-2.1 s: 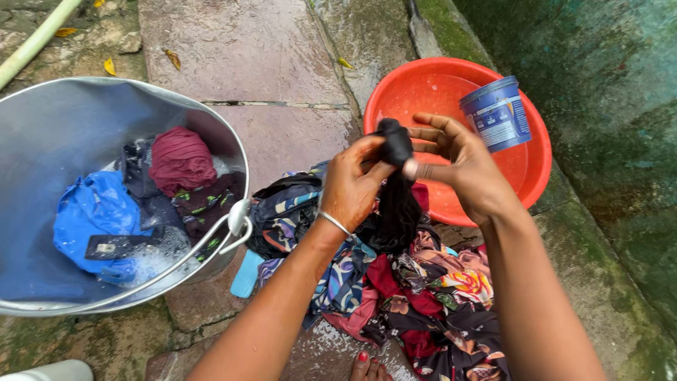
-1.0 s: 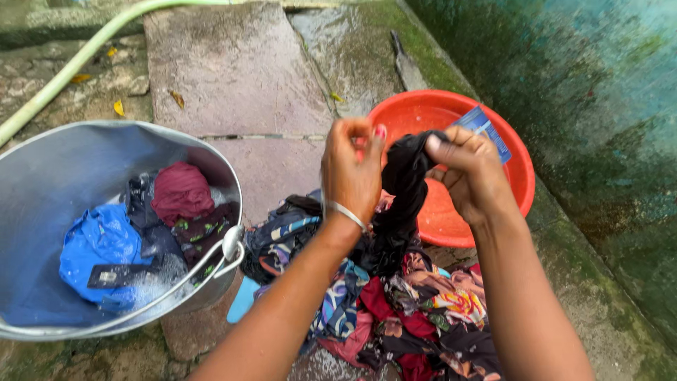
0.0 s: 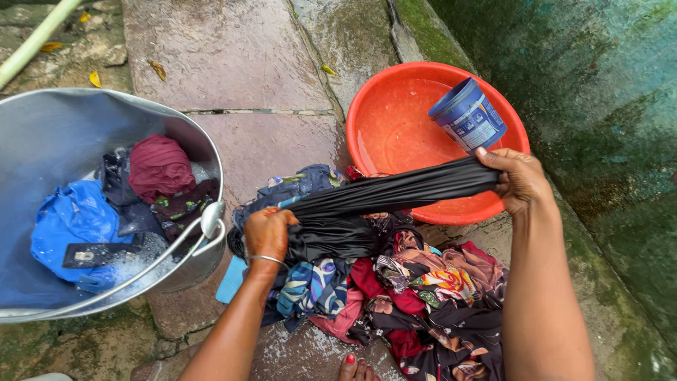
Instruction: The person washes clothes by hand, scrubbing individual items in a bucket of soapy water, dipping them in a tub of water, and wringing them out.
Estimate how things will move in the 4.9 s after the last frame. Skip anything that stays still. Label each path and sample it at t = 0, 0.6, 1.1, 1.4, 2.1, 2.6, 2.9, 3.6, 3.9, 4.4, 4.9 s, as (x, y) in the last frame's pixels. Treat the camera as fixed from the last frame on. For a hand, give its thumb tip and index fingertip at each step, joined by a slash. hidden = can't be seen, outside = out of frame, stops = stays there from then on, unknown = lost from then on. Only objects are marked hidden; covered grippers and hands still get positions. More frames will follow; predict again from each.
black garment: (354, 206) (392, 163) (369, 182) (371, 174) (362, 189) (377, 199) (376, 201) (364, 159) (384, 176) (392, 142) (426, 139)
left hand: (290, 217)/(286, 223) (384, 199)/(374, 187) (351, 156)/(352, 173) (363, 104)/(380, 133) (348, 121)/(358, 144) (344, 172)/(330, 167) (322, 232)/(319, 228) (384, 115)/(378, 108) (356, 151)/(340, 140) (380, 192)/(358, 154) (373, 89)/(377, 107)
right hand: (481, 151)/(488, 158) (433, 159)/(440, 101) (433, 159)/(435, 141) (409, 171)/(397, 137) (396, 174)/(385, 157) (532, 139)/(534, 132) (569, 147)/(567, 140) (374, 178)/(376, 142) (419, 135)/(402, 137) (400, 130)/(397, 132) (518, 130)/(534, 124)

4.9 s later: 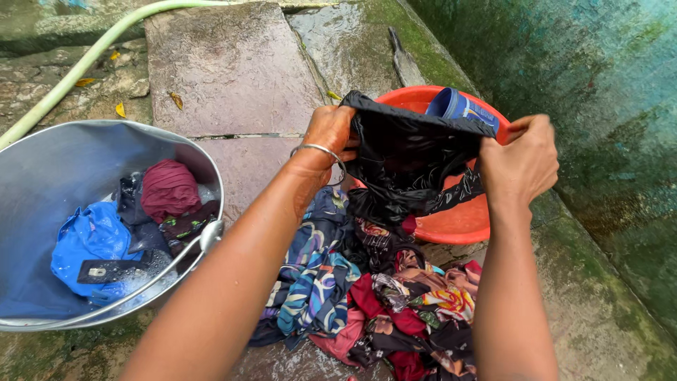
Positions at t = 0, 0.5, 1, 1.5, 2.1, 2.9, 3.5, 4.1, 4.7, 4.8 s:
black garment: (407, 153) (419, 158) (452, 156) (442, 179) (451, 176) (438, 176) (412, 157) (410, 163) (438, 195) (409, 181)
left hand: (353, 108)/(359, 124) (381, 152)/(372, 147) (427, 76)/(423, 75) (397, 191)/(399, 183) (383, 180)/(392, 171) (345, 135)/(344, 128) (442, 193)/(456, 176) (447, 189)/(445, 188) (450, 176)/(453, 168) (448, 194)/(450, 191)
right hand: (497, 143)/(511, 137) (470, 147)/(479, 142) (552, 142)/(566, 146) (476, 193)/(479, 186) (514, 162)/(518, 163) (582, 206)/(588, 207) (525, 223)/(523, 217) (464, 229)/(478, 210) (511, 205)/(507, 203) (511, 210)/(511, 211)

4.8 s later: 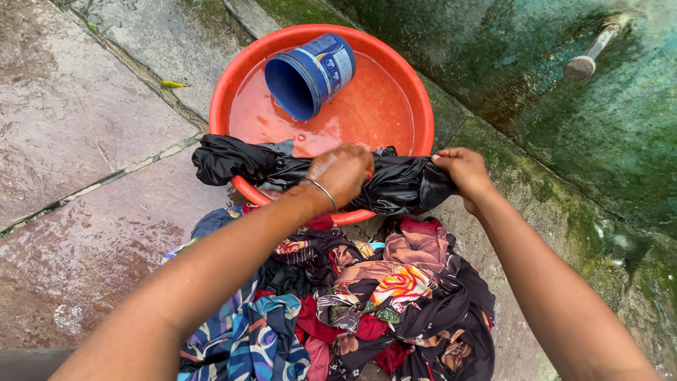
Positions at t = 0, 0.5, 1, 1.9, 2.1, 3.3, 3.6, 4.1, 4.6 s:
black garment: (317, 175) (304, 172) (301, 169) (353, 166) (378, 157) (336, 173) (325, 176) (396, 185) (420, 175)
left hand: (364, 174)/(365, 169) (368, 152)/(362, 151) (348, 174)/(351, 162) (294, 168)/(297, 134) (380, 154)/(372, 127) (431, 154)/(420, 164) (421, 152)/(416, 163) (343, 163)/(357, 145) (290, 167)/(289, 155)
right hand: (435, 158)/(436, 157) (395, 186)/(396, 176) (391, 179)/(394, 172) (506, 143)/(502, 140) (486, 126)/(483, 130) (459, 189)/(465, 177) (411, 204)/(401, 184) (525, 160)/(523, 148) (647, 176)/(654, 164)

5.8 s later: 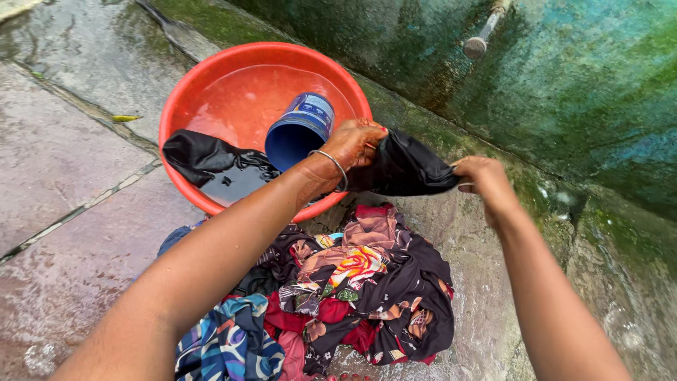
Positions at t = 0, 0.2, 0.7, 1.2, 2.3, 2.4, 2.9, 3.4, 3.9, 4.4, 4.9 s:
black garment: (386, 167) (370, 174) (368, 182) (363, 174) (338, 175) (327, 169) (340, 171) (279, 158) (276, 168) (266, 168) (281, 171)
left hand: (380, 132)/(380, 135) (384, 142)/(384, 145) (357, 157)/(342, 162) (344, 144)/(347, 149) (283, 183)/(290, 158) (282, 175)/(285, 161) (239, 151)/(237, 139) (406, 157)/(387, 168) (374, 161)/(377, 170) (355, 176)/(341, 151) (378, 195)/(374, 170)
right hand: (458, 166)/(454, 166) (426, 167)/(422, 159) (402, 158)/(396, 157) (409, 170)/(414, 159) (406, 183)/(407, 173) (420, 176)/(422, 166) (556, 178)/(557, 174) (402, 179)/(414, 159) (402, 192)/(396, 186) (394, 181)/(396, 174) (414, 166)/(421, 161)

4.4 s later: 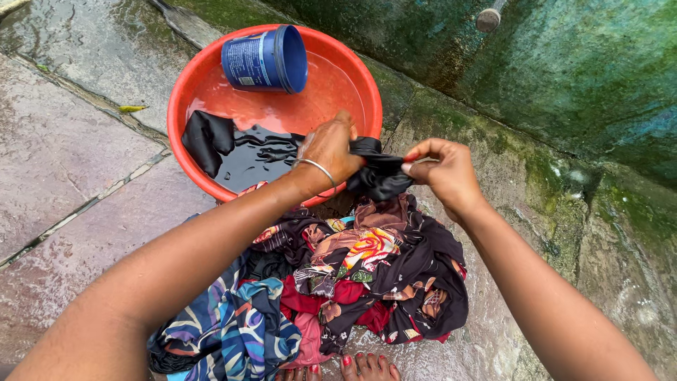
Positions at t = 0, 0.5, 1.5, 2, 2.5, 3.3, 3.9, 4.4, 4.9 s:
black garment: (275, 157) (290, 159) (288, 159) (279, 156) (279, 158) (281, 155) (280, 158) (280, 158) (273, 157)
left hand: (365, 163)/(351, 137) (389, 182)/(384, 156) (359, 184)/(368, 153) (370, 154)/(367, 150) (368, 164)/(370, 159) (363, 168)/(365, 166) (359, 191)/(359, 182) (379, 177)/(382, 171) (359, 179)/(367, 150)
right hand: (405, 167)/(408, 160) (427, 151)/(434, 146) (415, 157)/(424, 152) (429, 193)/(414, 194) (375, 191)/(375, 177) (371, 191)/(372, 191) (400, 174)/(392, 170) (406, 167)/(404, 162) (406, 173)/(399, 168)

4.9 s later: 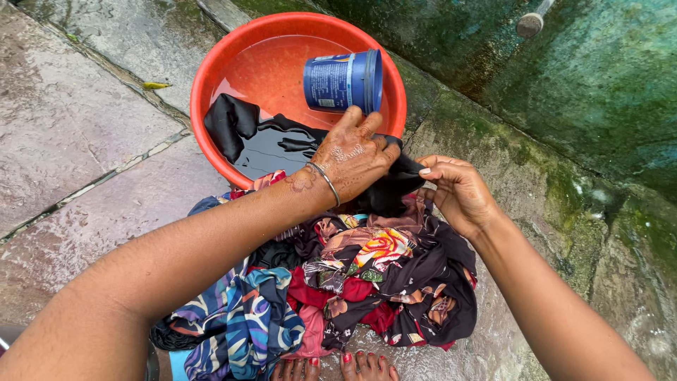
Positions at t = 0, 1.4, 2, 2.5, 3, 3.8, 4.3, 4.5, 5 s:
left hand: (378, 173)/(389, 145) (383, 142)/(379, 142) (367, 174)/(372, 174) (393, 167)/(384, 154) (389, 160)/(381, 163) (370, 157)/(374, 155) (396, 164)/(390, 161) (384, 163)/(376, 158) (396, 169)/(377, 165)
right hand: (426, 172)/(419, 166) (429, 183)/(431, 184) (423, 160)/(418, 159) (409, 174)/(405, 170) (397, 178)/(412, 179) (415, 159)/(415, 156) (426, 157)/(422, 147) (427, 160)/(420, 149) (423, 172)/(427, 159)

